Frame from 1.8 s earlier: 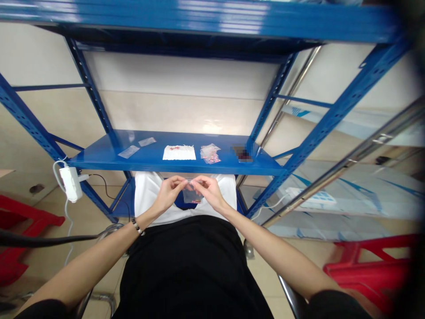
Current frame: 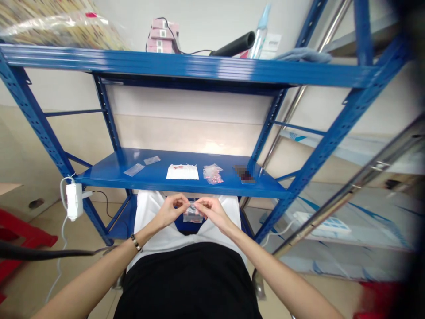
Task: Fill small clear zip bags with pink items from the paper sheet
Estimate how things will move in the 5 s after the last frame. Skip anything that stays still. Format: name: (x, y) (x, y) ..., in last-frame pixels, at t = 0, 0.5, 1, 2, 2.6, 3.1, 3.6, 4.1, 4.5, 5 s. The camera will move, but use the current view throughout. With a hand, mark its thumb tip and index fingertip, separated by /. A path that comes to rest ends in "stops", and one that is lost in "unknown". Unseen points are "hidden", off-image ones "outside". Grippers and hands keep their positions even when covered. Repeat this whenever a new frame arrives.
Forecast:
small clear zip bag with pink items: (193, 214) (197, 223) (197, 218) (212, 173) (213, 169) (221, 170) stops
small clear zip bag: (134, 169) (134, 169) (134, 169) (134, 169) (134, 169) (134, 169) (134, 169) (134, 169) (130, 169) (167, 186)
left hand: (191, 204)/(188, 206) (192, 210)/(190, 211) (195, 206)/(193, 210) (191, 207)/(187, 210) (186, 218)/(184, 218) (176, 216)/(175, 215) (178, 217)/(180, 218) (179, 220)/(181, 222) unknown
right hand: (195, 203)/(194, 207) (197, 210)/(200, 215) (197, 205)/(199, 211) (213, 163)/(214, 168) (214, 158)/(214, 156) (155, 168)/(152, 163) (154, 166)/(150, 162) (164, 166)/(161, 163) (139, 172)/(137, 172) (181, 189)/(178, 189)

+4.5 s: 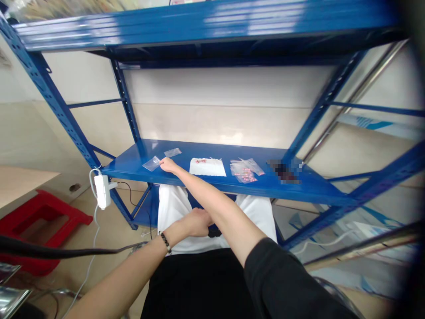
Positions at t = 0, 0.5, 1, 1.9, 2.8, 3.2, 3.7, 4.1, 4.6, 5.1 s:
small clear zip bag: (152, 164) (195, 187) (214, 211) (217, 215) (210, 216) (205, 208) (199, 199) (197, 195) (195, 198) (193, 199)
right hand: (162, 167)/(159, 168) (213, 192)/(208, 191) (222, 208)/(220, 210) (225, 212)/(218, 212) (226, 223)/(210, 221) (217, 241)/(215, 240) (219, 193)/(211, 191) (201, 162)/(200, 162) (198, 161)/(199, 162) (193, 182)/(193, 183)

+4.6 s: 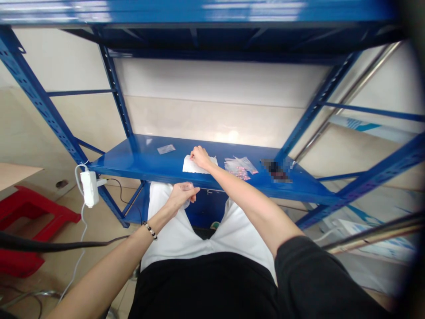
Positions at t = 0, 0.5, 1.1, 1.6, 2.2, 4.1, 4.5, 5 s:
small clear zip bag: (186, 196) (184, 196) (187, 199) (184, 197) (187, 199) (192, 204) (188, 201) (186, 199)
left hand: (201, 187)/(194, 193) (196, 187)/(193, 187) (198, 189)/(197, 190) (197, 188)/(191, 191) (200, 190)/(194, 193) (208, 201)/(204, 203) (202, 193)/(198, 195) (199, 190)/(196, 191)
right hand: (192, 157)/(192, 159) (184, 179)/(185, 180) (196, 155)/(194, 156) (190, 158)/(190, 158) (190, 157)/(190, 158) (192, 159)/(192, 158) (190, 160)/(191, 161) (184, 181)/(186, 183)

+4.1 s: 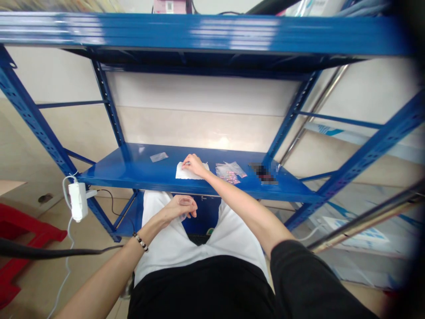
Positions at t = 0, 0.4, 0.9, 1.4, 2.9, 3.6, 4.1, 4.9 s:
left hand: (200, 207)/(197, 209) (194, 199)/(191, 202) (191, 196)/(188, 198) (197, 201)/(197, 204) (192, 193)/(192, 196) (191, 196)/(194, 196) (188, 192)/(190, 192) (196, 199)/(199, 201)
right hand: (184, 166)/(184, 166) (183, 168)/(183, 169) (177, 189)/(178, 190) (189, 178)/(188, 178) (191, 164)/(191, 165) (180, 191)/(180, 192) (177, 180)/(176, 182) (195, 219)/(191, 223)

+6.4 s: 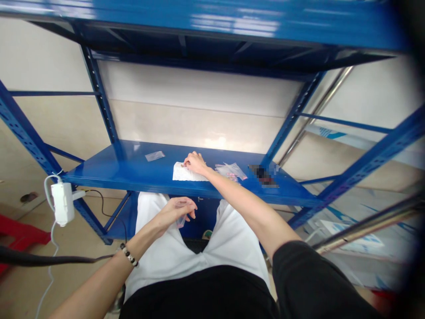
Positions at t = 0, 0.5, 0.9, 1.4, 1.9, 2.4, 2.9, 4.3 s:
small clear zip bag: (181, 218) (180, 217) (178, 213) (183, 222) (192, 236) (202, 245) (207, 223) (206, 225)
left hand: (197, 205)/(197, 209) (195, 203)/(195, 207) (192, 202)/(191, 203) (197, 214)/(197, 211) (207, 230)/(207, 227) (216, 239)/(218, 240) (212, 235)/(208, 228) (202, 213)/(200, 214)
right hand: (188, 163)/(185, 165) (188, 165)/(185, 166) (188, 164)/(188, 165) (190, 196)/(190, 196) (200, 216)/(193, 216) (209, 226)/(207, 232) (216, 212)/(211, 209) (212, 217)/(210, 219)

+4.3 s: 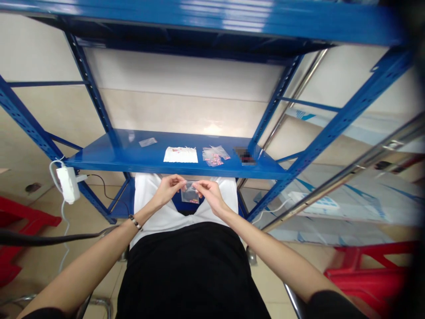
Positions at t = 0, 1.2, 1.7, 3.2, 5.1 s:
small clear zip bag: (190, 191) (188, 195) (187, 193) (199, 189) (210, 149)
small clear zip bag: (147, 142) (147, 142) (147, 142) (147, 142) (160, 161)
left hand: (187, 182)/(186, 185) (190, 184)/(188, 187) (185, 183)/(184, 186) (199, 194)/(197, 200) (181, 189)/(177, 189)
right hand: (194, 184)/(193, 187) (189, 185)/(191, 188) (195, 184)/(196, 186) (201, 177)/(202, 181) (161, 154)/(160, 150)

